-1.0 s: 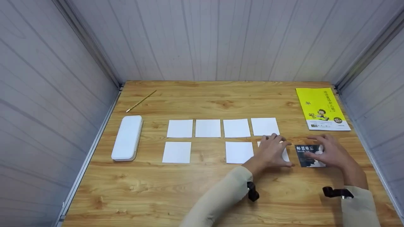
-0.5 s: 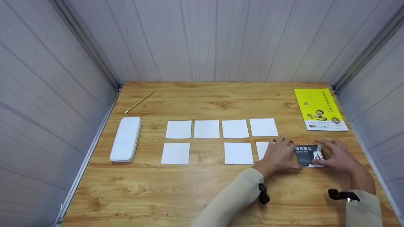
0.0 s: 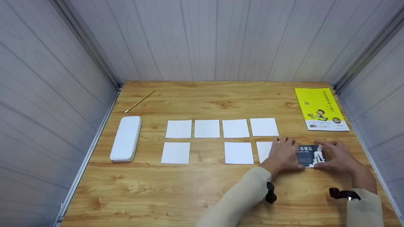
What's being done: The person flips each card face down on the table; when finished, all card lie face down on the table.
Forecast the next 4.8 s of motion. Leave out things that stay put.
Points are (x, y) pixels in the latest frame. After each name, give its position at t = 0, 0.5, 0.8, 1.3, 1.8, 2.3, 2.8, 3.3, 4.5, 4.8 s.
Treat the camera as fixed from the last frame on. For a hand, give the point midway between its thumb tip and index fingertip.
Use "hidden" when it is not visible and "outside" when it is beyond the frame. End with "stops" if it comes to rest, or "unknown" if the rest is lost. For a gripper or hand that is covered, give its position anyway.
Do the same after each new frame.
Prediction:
card with dark printed face and white back: (310, 156) (310, 156) (310, 156) (311, 156) (310, 156) (310, 156) (307, 152) (304, 148) (308, 144) (309, 145)
left hand: (300, 155) (298, 154) (298, 155) (297, 155) (297, 155) (297, 154) (300, 146) (304, 142) (309, 142) (310, 142)
right hand: (312, 152) (312, 152) (313, 153) (313, 154) (313, 154) (312, 154) (308, 151) (303, 150) (307, 139) (309, 139)

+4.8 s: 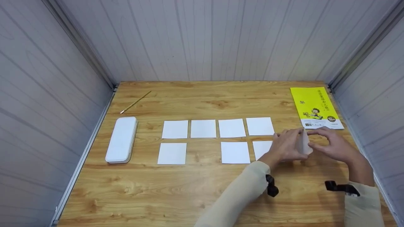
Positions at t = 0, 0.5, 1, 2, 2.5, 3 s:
left hand: (305, 141) (298, 144) (293, 148) (291, 153) (288, 148) (274, 139)
right hand: (304, 138) (310, 140) (312, 142) (312, 148) stops

